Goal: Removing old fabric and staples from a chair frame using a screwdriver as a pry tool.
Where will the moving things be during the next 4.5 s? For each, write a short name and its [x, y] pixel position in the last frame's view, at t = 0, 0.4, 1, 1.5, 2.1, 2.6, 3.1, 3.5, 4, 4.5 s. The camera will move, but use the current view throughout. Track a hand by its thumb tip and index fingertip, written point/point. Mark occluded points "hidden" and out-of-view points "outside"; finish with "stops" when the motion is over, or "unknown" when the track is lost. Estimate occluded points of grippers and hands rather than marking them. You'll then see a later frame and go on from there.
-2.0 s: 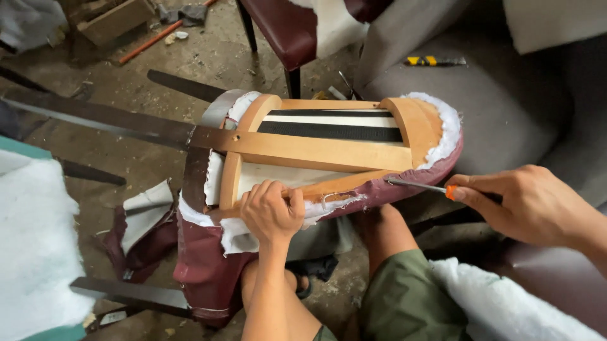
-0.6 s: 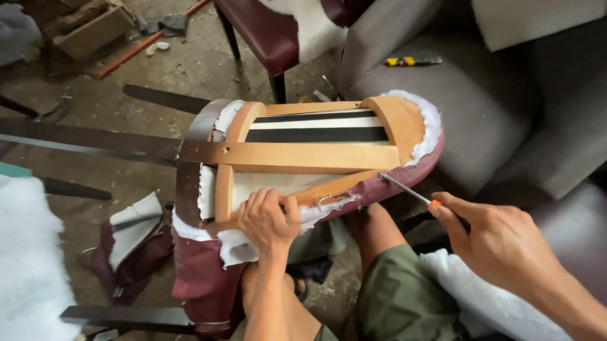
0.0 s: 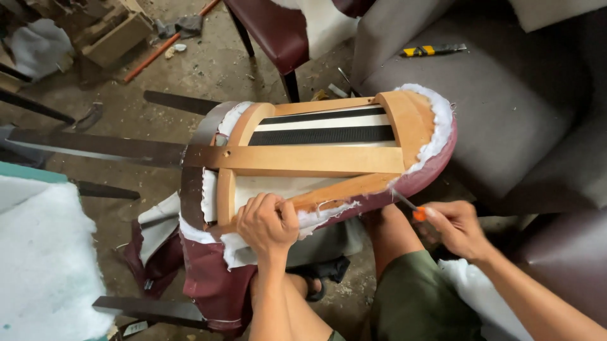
orange-handled screwdriver: [418, 214] [520, 212] [481, 170] [476, 83] [467, 98] [467, 105] [472, 107] [465, 107] [471, 104] [472, 105]
wooden chair frame with white padding: [267, 172] [277, 174] [274, 172] [272, 165] [291, 130] [281, 156] [280, 162] [279, 162] stops
burgundy vinyl chair cover: [216, 279] [226, 285] [233, 280] [259, 250] hidden hidden hidden hidden hidden hidden
left hand: [280, 206]/[284, 213] [341, 213]/[321, 188] [397, 230]/[401, 230] [362, 227]/[354, 223] [367, 156]/[343, 160] [347, 147]/[334, 169] [349, 156]/[335, 174] stops
right hand: [430, 209]/[423, 229] [507, 223]/[534, 247] [449, 196]/[463, 193] [467, 87]/[461, 107] [478, 105]/[472, 91] [480, 112]/[470, 98] stops

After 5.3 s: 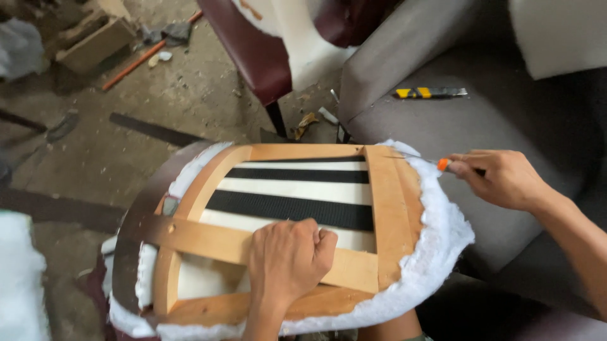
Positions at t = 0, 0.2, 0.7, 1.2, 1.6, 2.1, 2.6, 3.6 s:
orange-handled screwdriver: [444, 165] [445, 159] [445, 156] [442, 163] [429, 121] [438, 171] [433, 171] [416, 98]
left hand: [319, 235]/[304, 257] [318, 236]/[303, 259] [318, 236]/[305, 259] [328, 262]/[312, 264] [326, 263]/[311, 274] [333, 257]/[318, 266] [338, 258]/[321, 268] [335, 252]/[320, 263]
right hand: [453, 168]/[452, 170] [455, 165]/[447, 151] [456, 162]/[446, 149] [441, 162]/[459, 165] [433, 127]/[447, 133] [446, 180]/[443, 161] [438, 177]/[439, 166] [411, 103]/[404, 103]

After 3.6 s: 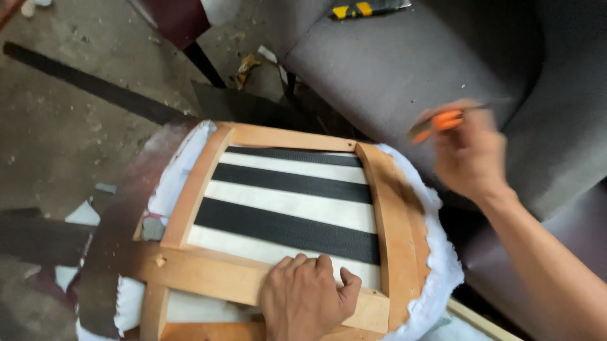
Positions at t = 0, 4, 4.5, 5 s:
orange-handled screwdriver: [451, 117] hidden hidden [163, 241]
wooden chair frame with white padding: [228, 246] [199, 299] [203, 279] [167, 263]
burgundy vinyl chair cover: hidden [148, 323] [168, 309] [145, 300]
long burgundy trim strip: hidden hidden [232, 198] [209, 207]
left hand: [342, 268]/[323, 274] [103, 319]/[71, 331] [100, 319]/[46, 334] [106, 326]/[109, 330]

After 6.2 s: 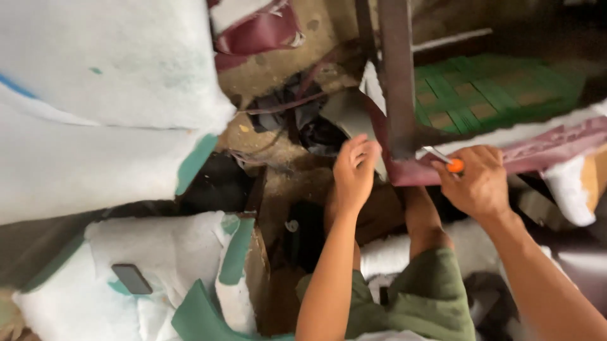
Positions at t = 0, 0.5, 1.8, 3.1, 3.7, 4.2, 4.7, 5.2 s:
orange-handled screwdriver: [454, 165] [469, 168] [440, 194] [441, 174] [490, 160] [444, 57] [443, 62] [425, 68]
wooden chair frame with white padding: [503, 123] [511, 125] [479, 136] [462, 134] [456, 131] [460, 130] [448, 127] [434, 129]
burgundy vinyl chair cover: [507, 156] [510, 162] [408, 185] [433, 182] [444, 178] [441, 170] [427, 168] [421, 168]
left hand: [374, 148]/[364, 140] [429, 164]/[422, 182] [418, 185]/[421, 209] [417, 180]/[423, 197] [401, 173]/[409, 176] [376, 142]/[380, 138] [379, 137]/[383, 143] [382, 144]/[376, 161]
right hand: [436, 162]/[455, 165] [452, 176]/[456, 174] [430, 200]/[459, 205] [440, 175]/[448, 184] [477, 170]/[486, 167] [381, 71]/[446, 58] [394, 73]/[459, 56] [382, 77]/[415, 75]

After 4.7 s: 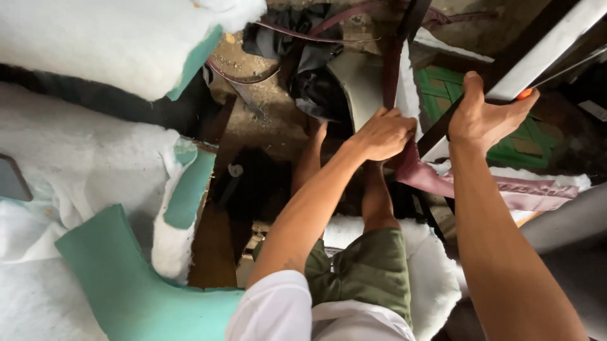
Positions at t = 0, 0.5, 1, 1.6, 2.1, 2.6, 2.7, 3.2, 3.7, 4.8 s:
orange-handled screwdriver: [525, 94] [524, 94] [526, 96] [522, 92] [523, 93] [511, 94] [511, 92] [518, 93] [576, 124] [462, 193]
wooden chair frame with white padding: [488, 156] [493, 157] [499, 159] [498, 155] [509, 161] [493, 158] [492, 157] [511, 169] stops
burgundy vinyl chair cover: [441, 183] [441, 182] [443, 181] [441, 179] [490, 189] [485, 189] [488, 188] [499, 194] [480, 188] [483, 183]
left hand: [410, 133]/[408, 140] [414, 143]/[397, 157] [411, 153]/[397, 167] [437, 174]/[409, 170] [451, 169]/[412, 168] [437, 169]/[409, 173] [433, 168]/[408, 171] [428, 167]/[405, 175] [432, 172]/[410, 168] [427, 175]/[419, 178]
right hand: [474, 79]/[535, 95] [474, 79]/[504, 95] [475, 78]/[503, 100] [475, 79]/[504, 103] [477, 79]/[506, 99] [462, 79]/[514, 88] [463, 79]/[515, 87] [477, 75]/[502, 92] [578, 132]/[547, 133] [464, 190]/[483, 209]

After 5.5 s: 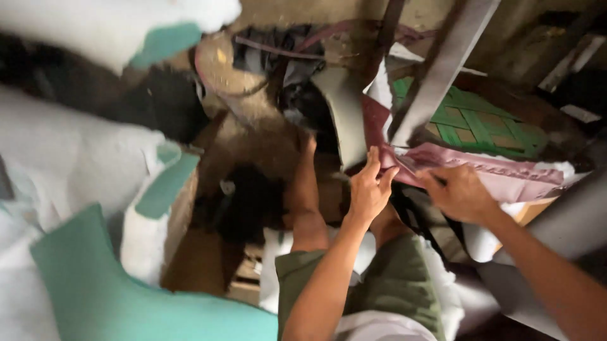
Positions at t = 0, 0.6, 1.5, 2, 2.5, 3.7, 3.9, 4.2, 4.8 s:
orange-handled screwdriver: [421, 177] [329, 158] [402, 173] [410, 172] [407, 178] [342, 149] [318, 154] [341, 158] [507, 272]
wooden chair frame with white padding: [465, 142] [442, 142] [449, 142] [453, 138] [439, 134] [440, 140] [444, 147] [454, 143] [547, 172]
burgundy vinyl chair cover: [446, 163] [426, 169] [442, 163] [441, 160] [428, 160] [437, 167] [440, 176] [451, 170] [498, 178]
left hand: [398, 168]/[380, 146] [387, 163]/[377, 149] [388, 153]/[383, 151] [387, 155]/[381, 149] [380, 152]/[382, 129] [358, 153]/[351, 137] [349, 160]/[341, 148] [357, 152]/[347, 141] [536, 204]/[566, 157]
right hand: [419, 173]/[426, 183] [368, 174]/[365, 185] [400, 170]/[397, 173] [411, 175]/[408, 177] [409, 181]/[405, 184] [341, 147]/[351, 151] [330, 133]/[336, 143] [341, 164]/[342, 177] [501, 264]/[486, 272]

